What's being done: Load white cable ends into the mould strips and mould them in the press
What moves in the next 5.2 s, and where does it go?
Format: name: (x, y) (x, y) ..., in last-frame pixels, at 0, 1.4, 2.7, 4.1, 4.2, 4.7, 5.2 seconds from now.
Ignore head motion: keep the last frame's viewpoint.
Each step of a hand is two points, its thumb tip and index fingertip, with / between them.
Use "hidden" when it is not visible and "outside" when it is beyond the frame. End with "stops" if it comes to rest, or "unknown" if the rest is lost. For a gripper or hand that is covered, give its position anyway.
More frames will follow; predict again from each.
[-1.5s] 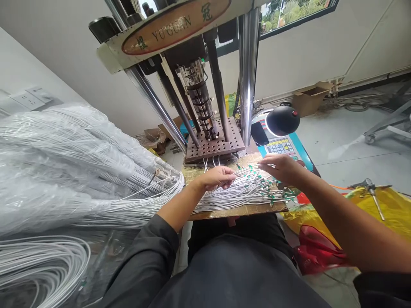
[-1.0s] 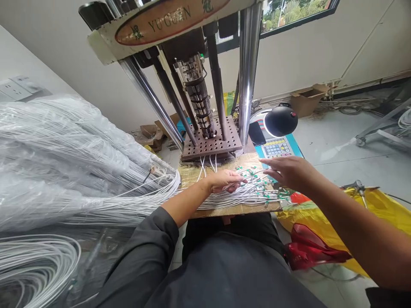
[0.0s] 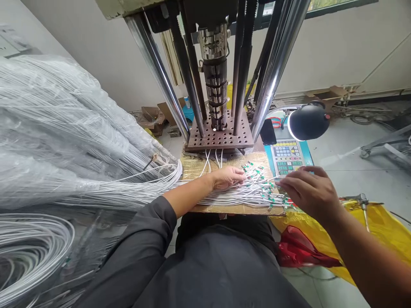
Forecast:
small bunch of white cables with green tips: hidden (243, 174) (230, 174) (253, 185) stops
left hand: (251, 179)/(244, 181) (261, 177)/(253, 187) (235, 172)/(235, 176) (261, 187)/(258, 192) stops
right hand: (278, 186)/(278, 187) (258, 171)/(252, 164) unknown

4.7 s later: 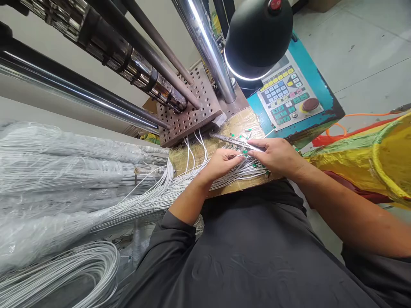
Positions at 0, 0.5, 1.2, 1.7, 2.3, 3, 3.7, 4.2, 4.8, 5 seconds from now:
small bunch of white cables with green tips: (236, 158) (235, 157) (226, 150) (229, 157) stops
left hand: (245, 157)/(243, 164) (245, 156)/(245, 161) (227, 143)/(228, 151) (234, 154)/(234, 162) (234, 154)/(229, 163) (233, 154)/(229, 163) (230, 154)/(226, 162) (232, 153)/(230, 161) stops

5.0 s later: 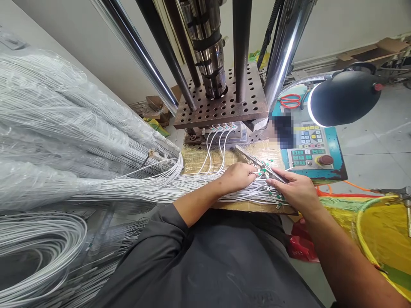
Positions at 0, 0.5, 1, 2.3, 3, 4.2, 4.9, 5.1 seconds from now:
small bunch of white cables with green tips: (254, 175) (254, 174) (248, 165) (248, 167) (247, 171) (247, 171) (238, 164) (237, 164)
left hand: (257, 174)/(253, 181) (257, 172)/(256, 177) (250, 153)/(251, 154) (251, 162)/(250, 164) (252, 167)/(249, 172) (252, 167)/(248, 172) (241, 157)/(239, 153) (240, 156)/(237, 153)

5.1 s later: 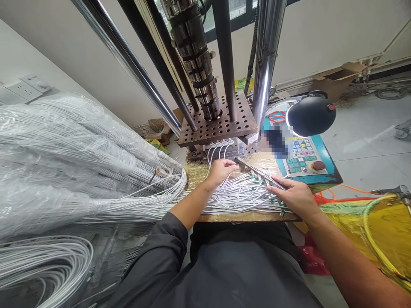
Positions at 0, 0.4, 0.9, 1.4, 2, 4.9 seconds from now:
small bunch of white cables: (216, 156) (216, 156) (216, 156) (216, 156) (216, 156) (211, 164)
left hand: (238, 167)/(236, 165) (241, 168)/(242, 171) (245, 174)/(244, 180) (245, 175)/(242, 180) (247, 173)/(243, 178) (219, 155)/(217, 161)

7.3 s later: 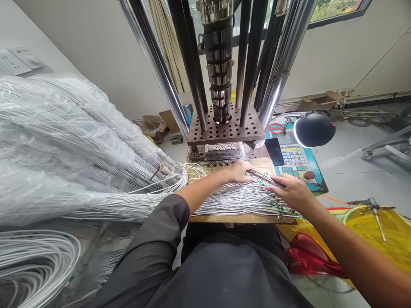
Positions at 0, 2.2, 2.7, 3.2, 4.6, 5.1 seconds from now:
metal mould strip: (265, 178) hidden (236, 150) (228, 149) (216, 150) (221, 147)
small bunch of white cables with green tips: (247, 181) hidden (221, 171) (218, 169) (214, 169) (214, 164)

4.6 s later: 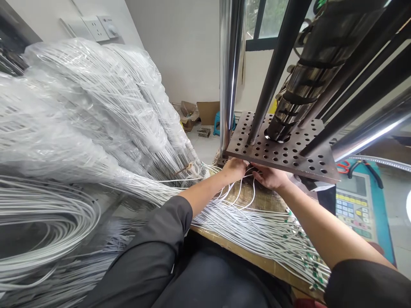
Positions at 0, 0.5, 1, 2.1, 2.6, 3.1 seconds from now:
metal mould strip: (250, 168) (259, 168) (259, 168) (264, 176) (269, 171) (271, 174)
left hand: (245, 169)/(246, 171) (197, 251)/(199, 250) (234, 186)/(237, 189) unknown

